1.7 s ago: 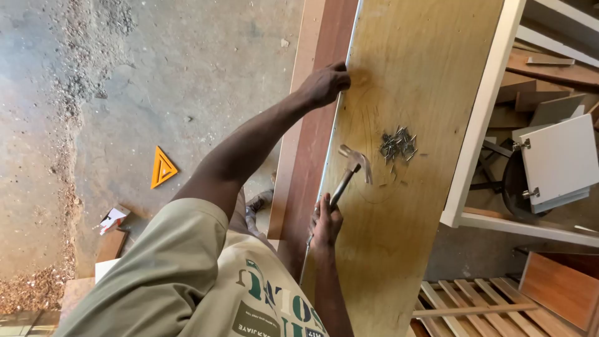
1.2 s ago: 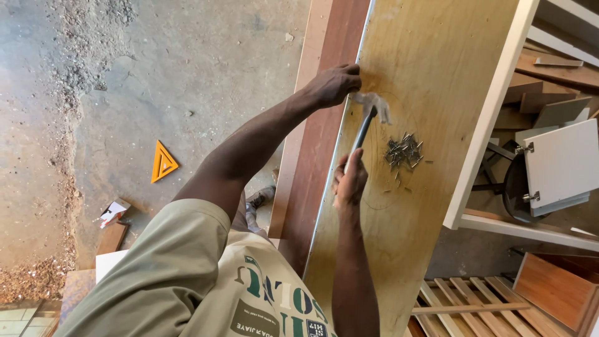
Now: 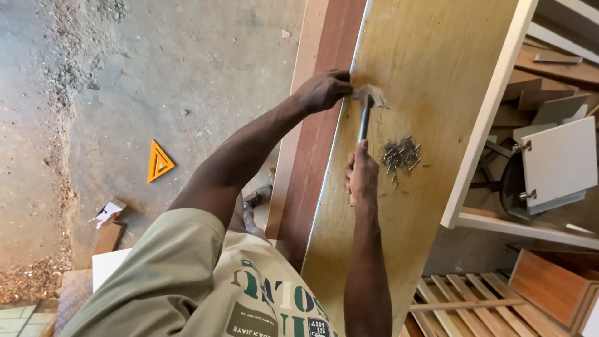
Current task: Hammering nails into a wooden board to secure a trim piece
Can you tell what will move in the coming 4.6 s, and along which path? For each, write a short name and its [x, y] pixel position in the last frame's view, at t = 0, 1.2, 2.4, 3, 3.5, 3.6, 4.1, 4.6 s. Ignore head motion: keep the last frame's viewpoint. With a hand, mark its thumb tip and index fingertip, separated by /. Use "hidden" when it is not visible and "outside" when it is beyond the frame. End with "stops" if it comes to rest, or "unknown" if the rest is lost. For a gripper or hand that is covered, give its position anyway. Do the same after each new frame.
claw hammer: [365, 120] [466, 229] [457, 226] [450, 222] [415, 167] [381, 146] [375, 125] [388, 138]
small steel nail: [352, 86] [333, 151] [328, 148] [330, 138] stops
left hand: [349, 94]/[351, 95] [336, 160]/[332, 147] [332, 151]/[325, 149] [333, 146]/[334, 138] stops
right hand: [368, 142]/[351, 162] [449, 231]/[456, 238] [439, 228]/[438, 241] [432, 227]/[430, 239] [406, 173]/[391, 184] [387, 158]/[365, 169] [375, 141]/[353, 154] [374, 153]/[355, 163]

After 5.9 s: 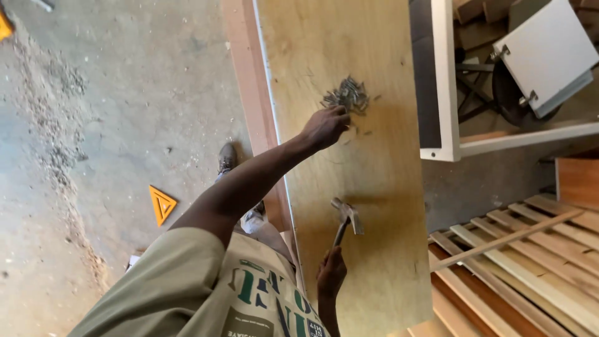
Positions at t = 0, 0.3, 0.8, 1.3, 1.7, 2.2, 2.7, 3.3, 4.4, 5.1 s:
claw hammer: [342, 229] [356, 245] [355, 250] [321, 213] [292, 217] [310, 244] [324, 229] [305, 213] [298, 134] [322, 145]
small steel nail: hidden hidden [354, 126] [294, 227] [273, 234] [296, 263] [277, 116] stops
left hand: [350, 127]/[345, 126] [355, 120]/[359, 127] [348, 147]/[351, 145] [295, 223]/[296, 220] [274, 232]/[275, 220] [294, 263]/[294, 265] [280, 121]/[283, 125] [278, 117]/[277, 116] [279, 113]/[280, 123] [281, 116]/[282, 120]
right hand: [338, 247]/[324, 258] [349, 262]/[332, 271] [340, 261]/[332, 277] [299, 227]/[295, 236] [273, 235]/[275, 244] [293, 262]/[296, 263] [310, 249]/[312, 257] [292, 232]/[299, 246] [302, 156]/[295, 171] [316, 167]/[321, 182]

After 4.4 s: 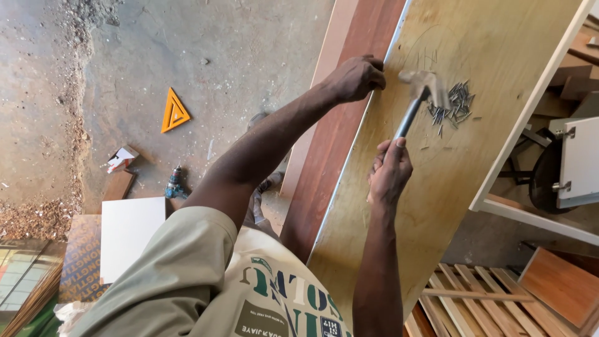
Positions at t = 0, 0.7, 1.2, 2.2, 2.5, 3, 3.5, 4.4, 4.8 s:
claw hammer: [412, 112] [419, 137] [476, 225] [478, 222] [477, 222] [475, 220] [403, 130] [387, 122] [385, 126]
small steel nail: [384, 73] [380, 77] [348, 144] [346, 145] [346, 143] [352, 138] [350, 138] [352, 138] hidden
left hand: [381, 80]/[375, 90] [382, 84]/[380, 89] [350, 153]/[351, 150] [354, 151]/[342, 147] [352, 150]/[347, 139] [355, 147]/[353, 132] [353, 145]/[351, 130] [355, 146]/[354, 133] [369, 114]/[366, 90]
right hand: [403, 138]/[381, 151] [398, 157]/[391, 174] [461, 224]/[461, 235] [459, 226]/[464, 232] [457, 223]/[461, 231] [455, 222]/[453, 235] [403, 145]/[375, 163] [383, 132]/[363, 154] [383, 141]/[363, 163]

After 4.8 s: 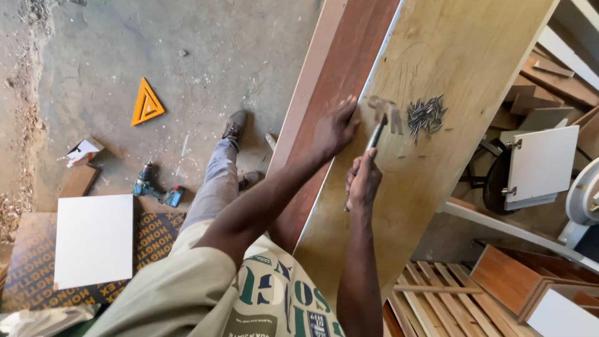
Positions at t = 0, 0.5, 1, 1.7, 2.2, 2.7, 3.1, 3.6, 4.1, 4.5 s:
claw hammer: [376, 135] [385, 131] [375, 124] [365, 202] [352, 280] [367, 261] [357, 241] [350, 204] [349, 181] [348, 180]
small steel nail: hidden hidden hidden hidden hidden [339, 256] [332, 246] [340, 136] [345, 131] [354, 115]
left hand: [359, 121]/[357, 98] [360, 122]/[360, 92] [359, 122]/[361, 91] [355, 146]/[367, 134] [394, 153]/[399, 148] [332, 257]/[339, 254] [336, 248]/[331, 241] [340, 137]/[339, 132] [346, 135]/[344, 132] [355, 128]/[350, 128]
right hand: [374, 149]/[354, 168] [379, 143]/[358, 165] [372, 137]/[355, 162] [359, 216]/[337, 230] [343, 288]/[321, 299] [344, 261]/[337, 268] [336, 243]/[325, 247] [318, 208]/[328, 218] [319, 190]/[331, 202] [318, 189]/[328, 202]

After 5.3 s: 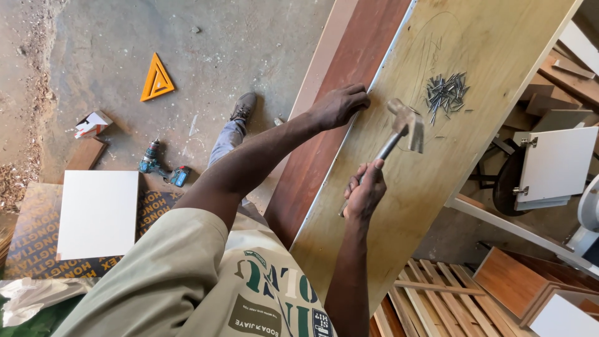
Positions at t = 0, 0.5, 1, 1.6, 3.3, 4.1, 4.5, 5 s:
claw hammer: [390, 145] [377, 137] [378, 137] [374, 137] [316, 290] [327, 323] [330, 330] outside
small steel nail: hidden hidden hidden hidden hidden [309, 188] [315, 222] [308, 219]
left hand: [368, 107]/[365, 106] [366, 105]/[365, 105] [358, 121]/[362, 107] [356, 122]/[359, 103] [432, 121]/[438, 131] [305, 195]/[305, 191] [311, 232]/[313, 232] [306, 216]/[308, 214]
right hand: [381, 159]/[360, 171] [372, 152]/[354, 170] [375, 152]/[357, 171] [369, 151]/[354, 172] [301, 298]/[283, 303] [311, 313]/[298, 322] [315, 324]/[301, 333] [331, 336]/outside

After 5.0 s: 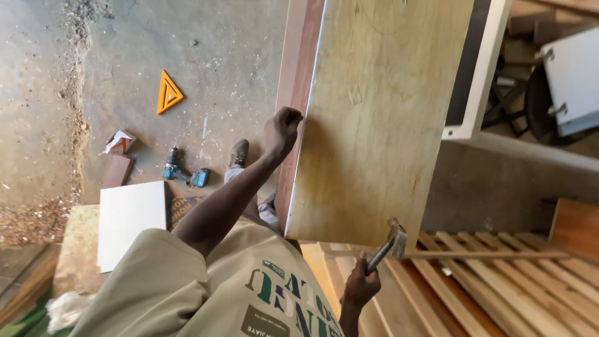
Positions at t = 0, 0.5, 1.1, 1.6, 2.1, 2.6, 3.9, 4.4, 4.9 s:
claw hammer: [382, 253] [359, 171] [351, 89] [343, 61] [361, 56] [350, 54] [344, 58] [343, 54] [384, 113]
small steel nail: [302, 119] [315, 47] [320, 40] [320, 33] [319, 36] [319, 44] hidden hidden hidden
left hand: [298, 115]/[301, 114] [315, 48]/[315, 48] [322, 42]/[320, 45] [321, 44]/[321, 47] [321, 42]/[322, 46] [319, 53]/[319, 45] [314, 70]/[313, 61] [313, 81]/[312, 65] [390, 9]/[395, 5]
right hand: [363, 252]/[354, 267] [343, 184]/[345, 202] [342, 105]/[336, 128] [344, 87]/[332, 109] [356, 79]/[343, 103] [348, 76]/[340, 102] [339, 80]/[333, 108] [347, 78]/[339, 106] [373, 131]/[363, 148]

